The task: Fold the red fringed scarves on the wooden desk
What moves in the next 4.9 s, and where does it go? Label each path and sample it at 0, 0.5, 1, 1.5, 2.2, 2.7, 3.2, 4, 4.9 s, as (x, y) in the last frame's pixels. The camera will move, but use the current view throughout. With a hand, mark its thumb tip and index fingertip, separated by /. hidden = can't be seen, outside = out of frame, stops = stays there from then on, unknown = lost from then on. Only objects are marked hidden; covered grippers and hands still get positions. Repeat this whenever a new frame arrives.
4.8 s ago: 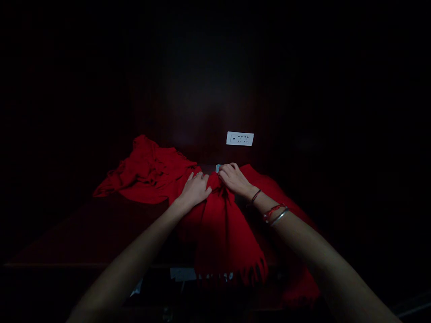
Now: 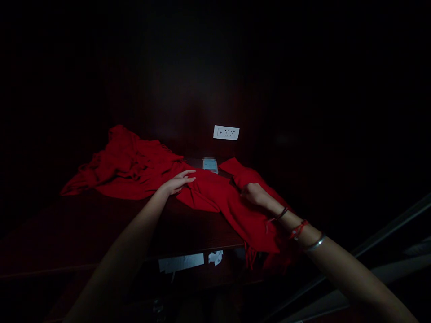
red fringed scarf: (212, 192) (212, 193) (213, 191) (211, 190) (211, 195) (213, 194) (203, 201) (203, 197) (203, 198)
left hand: (197, 179)/(197, 171) (199, 178)/(200, 175) (201, 179)/(200, 176) (197, 182)/(200, 174) (200, 177)/(200, 176) (203, 184)/(201, 182) (171, 213)/(173, 198) (174, 206)/(175, 193) (187, 208)/(182, 180)

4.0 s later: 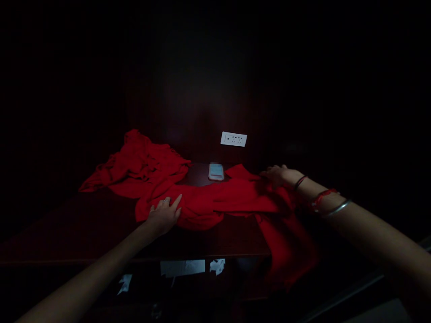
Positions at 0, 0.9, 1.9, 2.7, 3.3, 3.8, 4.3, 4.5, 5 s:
red fringed scarf: (207, 202) (207, 203) (207, 205) (208, 199) (208, 196) (204, 203) (205, 210) stops
left hand: (179, 209)/(180, 196) (191, 212)/(187, 184) unknown
right hand: (273, 185)/(260, 174) (221, 195)/(225, 200) (243, 198)/(242, 195) (251, 189)/(248, 182) (262, 182)/(260, 176) (219, 208)/(223, 212) (225, 212)/(227, 216) (229, 209)/(231, 214) (228, 215)/(231, 209)

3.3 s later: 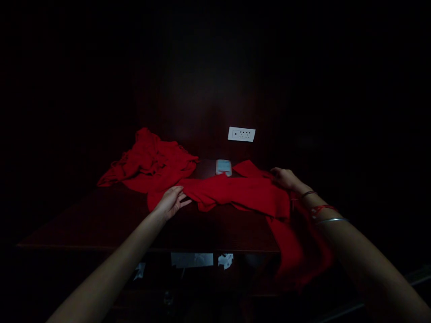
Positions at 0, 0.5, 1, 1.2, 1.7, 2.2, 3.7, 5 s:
red fringed scarf: (215, 191) (211, 199) (212, 205) (212, 206) (213, 205) (214, 202) (211, 207) (214, 203)
left hand: (187, 188)/(186, 187) (197, 200)/(192, 183) (189, 211)/(192, 186) (185, 215)/(191, 187) (194, 213)/(188, 187) (189, 216)/(200, 197) (209, 208)/(202, 187) (221, 197)/(215, 180)
right hand: (271, 178)/(270, 171) (226, 203)/(230, 208) (232, 207)/(235, 212) (236, 205)/(239, 210) (236, 211)/(239, 204) (236, 208)/(237, 200) (222, 213)/(226, 188) (227, 183)/(227, 182)

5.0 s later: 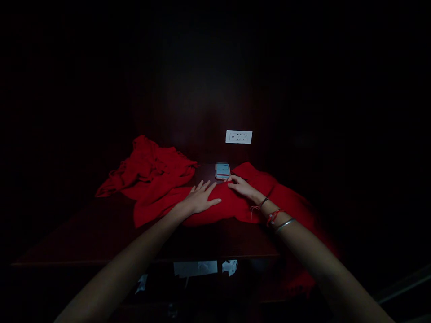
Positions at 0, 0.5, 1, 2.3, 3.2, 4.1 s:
right hand: (227, 186)/(226, 186) (224, 191)/(222, 189) (219, 187)/(220, 186) (278, 187)/(277, 186) (244, 188)/(243, 188) (245, 214)/(245, 215)

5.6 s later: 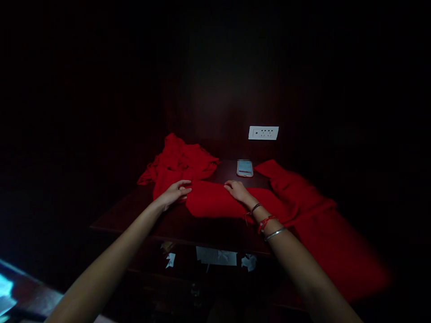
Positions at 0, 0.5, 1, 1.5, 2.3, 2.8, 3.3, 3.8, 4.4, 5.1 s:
red fringed scarf: (217, 200) (219, 201) (225, 200) (226, 200) (226, 202) (226, 202) (224, 200) (214, 198) (222, 196) (220, 199)
left hand: (193, 189)/(192, 183) (205, 178)/(203, 174) (225, 184)/(223, 171) (231, 209)/(228, 182) (224, 207)/(229, 186) (226, 207)/(233, 192) (216, 182)/(218, 176) (193, 201)/(194, 188) (201, 201)/(201, 178) (195, 201)/(199, 182)
right hand: (226, 185)/(223, 185) (238, 187)/(233, 186) (237, 184)/(234, 178) (236, 182)/(232, 180) (236, 182)/(234, 177) (236, 182)/(233, 176) (239, 172)/(237, 168) (222, 202)/(222, 183) (245, 201)/(243, 189) (216, 217)/(205, 202)

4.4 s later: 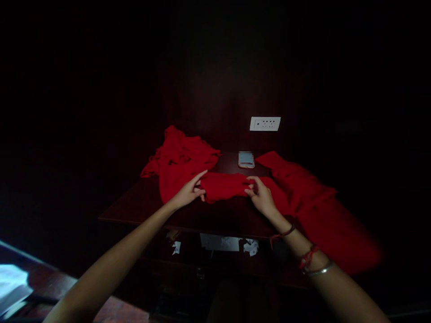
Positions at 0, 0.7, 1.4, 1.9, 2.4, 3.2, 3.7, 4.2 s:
red fringed scarf: (225, 187) (223, 190) (218, 192) (218, 197) (219, 198) (226, 197) (221, 196) (220, 197)
left hand: (205, 191)/(204, 170) (198, 192)/(202, 174) (193, 187)/(193, 174) (195, 201)/(188, 182) (199, 210)/(197, 194) (212, 195)/(208, 184) (189, 193)/(188, 183) (196, 186)/(193, 178)
right hand: (247, 190)/(245, 180) (220, 206)/(209, 193) (210, 190)/(209, 177) (215, 207)/(226, 187) (219, 208)/(224, 186) (278, 185)/(273, 172) (306, 184)/(298, 178) (266, 178)/(258, 171)

